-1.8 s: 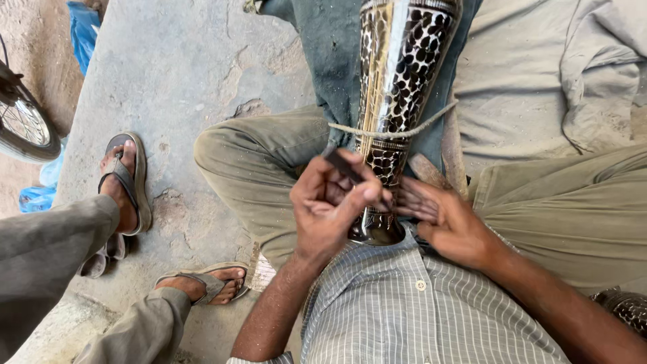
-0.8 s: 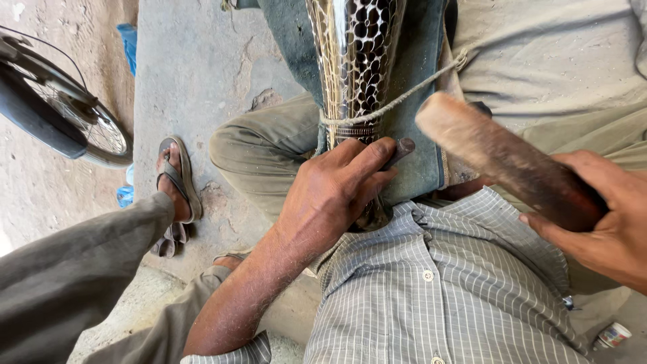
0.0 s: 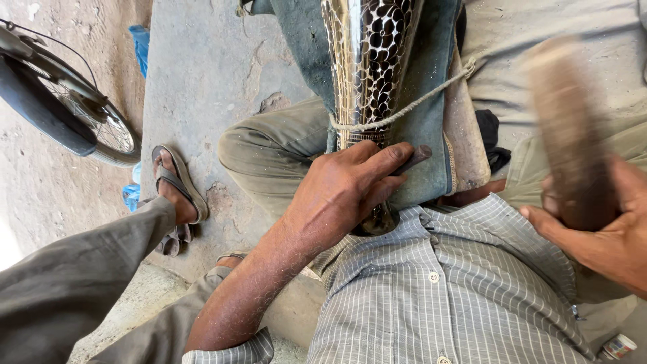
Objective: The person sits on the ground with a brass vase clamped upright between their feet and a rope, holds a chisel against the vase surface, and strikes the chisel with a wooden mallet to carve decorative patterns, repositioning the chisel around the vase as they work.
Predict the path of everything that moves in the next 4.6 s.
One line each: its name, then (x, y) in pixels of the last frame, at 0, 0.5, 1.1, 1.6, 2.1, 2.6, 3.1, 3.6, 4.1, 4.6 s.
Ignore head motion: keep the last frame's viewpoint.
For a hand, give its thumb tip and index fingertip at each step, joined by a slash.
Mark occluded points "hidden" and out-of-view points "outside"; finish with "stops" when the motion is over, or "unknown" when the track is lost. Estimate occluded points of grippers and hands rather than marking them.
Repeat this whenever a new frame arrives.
dark metal chisel: (410, 160) (413, 163) (410, 162) (416, 165) (149, 212) (354, 156) (365, 158) (371, 162) (376, 163) (381, 165)
wooden mallet stick: (573, 152) (548, 177) (573, 165) (607, 175) (538, 174) (596, 195) (550, 104) (594, 68) (632, 98) (574, 129)
left hand: (399, 184)/(409, 147) (398, 187)/(412, 151) (396, 181)/(410, 147) (394, 186)/(410, 153) (178, 168)/(41, 223) (359, 181)/(352, 145) (370, 183)/(361, 141) (373, 186)/(369, 144) (375, 189)/(375, 145) (377, 189)/(384, 146)
right hand: (529, 219)/(544, 191) (525, 221)/(544, 204) (519, 230)/(544, 202) (512, 244)/(533, 216) (508, 212)/(519, 192) (547, 175)/(556, 157) (599, 134)/(581, 116) (600, 131)/(592, 116) (614, 135)/(616, 103) (631, 149)/(625, 110)

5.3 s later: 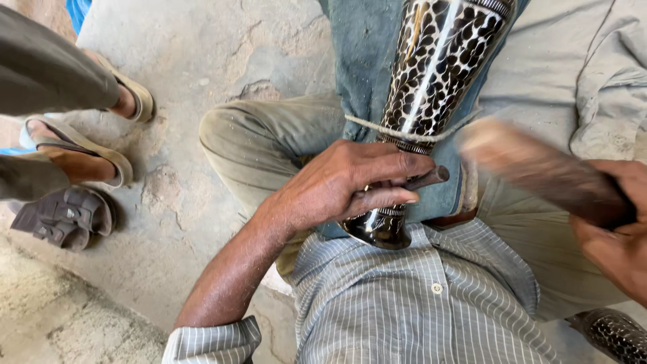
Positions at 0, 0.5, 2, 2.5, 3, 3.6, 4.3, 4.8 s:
dark metal chisel: (425, 179) (429, 182) (420, 169) (423, 173) (427, 175) (402, 155) (404, 156) (408, 160)
wooden mallet stick: (551, 175) (638, 183) outside (578, 166) (621, 162) outside (595, 111) (561, 136)
left hand: (414, 204)/(433, 165) (415, 203)/(435, 166) (411, 200)/(426, 156) (410, 199)/(426, 156) (410, 200)/(432, 160) (403, 185)/(408, 144) (403, 187)/(403, 141) (404, 191)/(409, 142)
right hand: (582, 209)/(585, 173) (598, 222)/(592, 184) (613, 188)/(607, 182) (607, 181)/(620, 180) (637, 213)/(643, 201) (639, 184)/(645, 174) (623, 151)/(621, 129) (624, 160)/(614, 130)

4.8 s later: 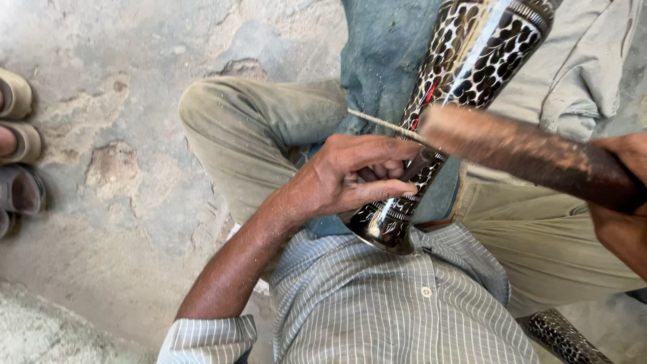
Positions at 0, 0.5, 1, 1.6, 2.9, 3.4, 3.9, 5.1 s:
dark metal chisel: (417, 166) (419, 166) (421, 169) (422, 173) (436, 182) (432, 188) (437, 191) (439, 196)
wooden mallet stick: (536, 157) (578, 145) (620, 134) (625, 128) (535, 191) (504, 182) (472, 215) (503, 209)
left hand: (409, 196)/(420, 148) (406, 198)/(422, 153) (405, 198)/(423, 155) (407, 197)/(426, 158) (429, 204)/(438, 172) (422, 207)/(434, 176) (425, 209)/(439, 177) (421, 212)/(443, 183)

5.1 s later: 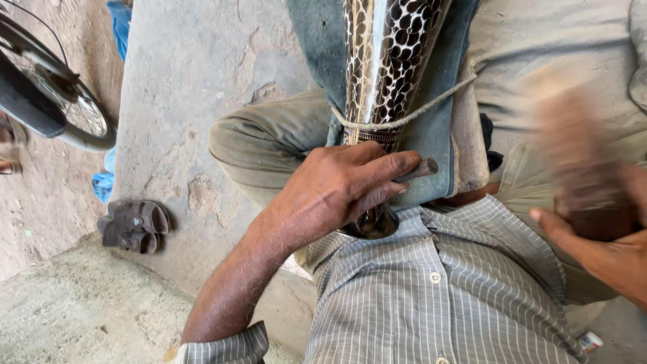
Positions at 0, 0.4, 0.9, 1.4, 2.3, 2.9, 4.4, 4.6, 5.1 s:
dark metal chisel: (417, 171) (388, 164) (395, 164) (397, 170) (406, 172) (409, 176) (395, 162) (391, 163) (377, 153)
wooden mallet stick: (576, 162) (564, 142) (572, 135) (530, 181) (544, 186) (629, 166) (644, 129) outside (529, 121)
left hand: (399, 192)/(417, 156) (390, 189)/(387, 151) (391, 188)/(395, 149) (393, 190)/(402, 151) (395, 194)/(411, 155) (394, 197)/(412, 162) (386, 189)/(401, 148) (380, 188)/(399, 147) (373, 182)/(381, 142)
right hand: (549, 230)/(556, 203) (555, 209)/(568, 189) (552, 208)/(560, 173) (572, 219)/(575, 186) (572, 227)/(581, 201) (566, 228)/(588, 208) (586, 168)/(613, 140) (595, 166)/(620, 140) (592, 145)/(615, 117)

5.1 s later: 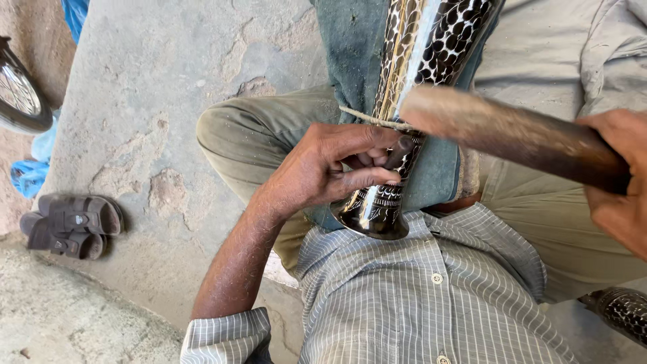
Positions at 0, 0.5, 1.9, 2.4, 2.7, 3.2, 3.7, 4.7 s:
dark metal chisel: (398, 155) (379, 149) (438, 172) (440, 170) (437, 166) (311, 153) (375, 230) hidden
wooden mallet stick: (521, 139) (589, 64) (564, 223) (512, 203) (550, 242) (496, 230) stops
engraved black and brass vase: (423, 69) (423, 69) (423, 69) (423, 69) (423, 69) (423, 69) (415, 53) (399, 72)
work stand covered in blue cloth: (354, 66) (354, 66) (354, 66) (354, 66) (354, 66) (354, 66) (354, 66) (447, 77)
left hand: (392, 183)/(403, 144) (378, 178)/(385, 142) (425, 187)/(441, 161) (424, 184)/(438, 158) (419, 181)/(431, 157) (323, 152)/(309, 138) (397, 211)/(386, 201) (374, 28)/outside
right hand: (564, 164)/(581, 142) (564, 138)/(578, 121) (517, 227)/(527, 218) (509, 237)/(520, 217) (507, 238)/(524, 206) (488, 203)/(514, 149) (432, 109)/(450, 21) outside

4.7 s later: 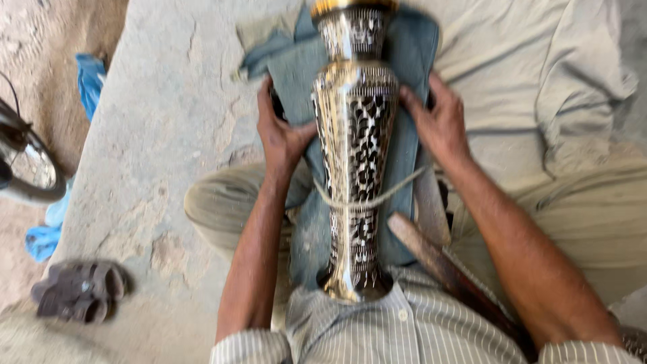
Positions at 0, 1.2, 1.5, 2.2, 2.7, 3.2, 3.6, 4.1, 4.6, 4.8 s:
dark metal chisel: hidden (338, 222) (337, 217) (349, 221) (350, 225) (353, 224) stops
wooden mallet stick: (457, 278) (555, 201) (574, 142) (507, 142) (484, 178) (513, 142) (524, 159) (619, 97) hidden hidden
work stand covered in blue cloth: (402, 147) (308, 154) stops
left hand: (334, 112)/(273, 68) (349, 249)/(346, 212) (351, 244)/(342, 206) (355, 247)/(347, 208) (354, 249)/(350, 211) (356, 253)/(352, 211) (355, 253)/(354, 212) stops
right hand: (402, 83)/(419, 56) (525, 256)/(536, 232) (548, 234)/(553, 215) (553, 196)/(552, 172) (526, 187)/(524, 162) (538, 183)/(540, 160) (577, 184)/(583, 163) (626, 195)/(639, 176) (638, 198)/outside (629, 197)/(645, 177)

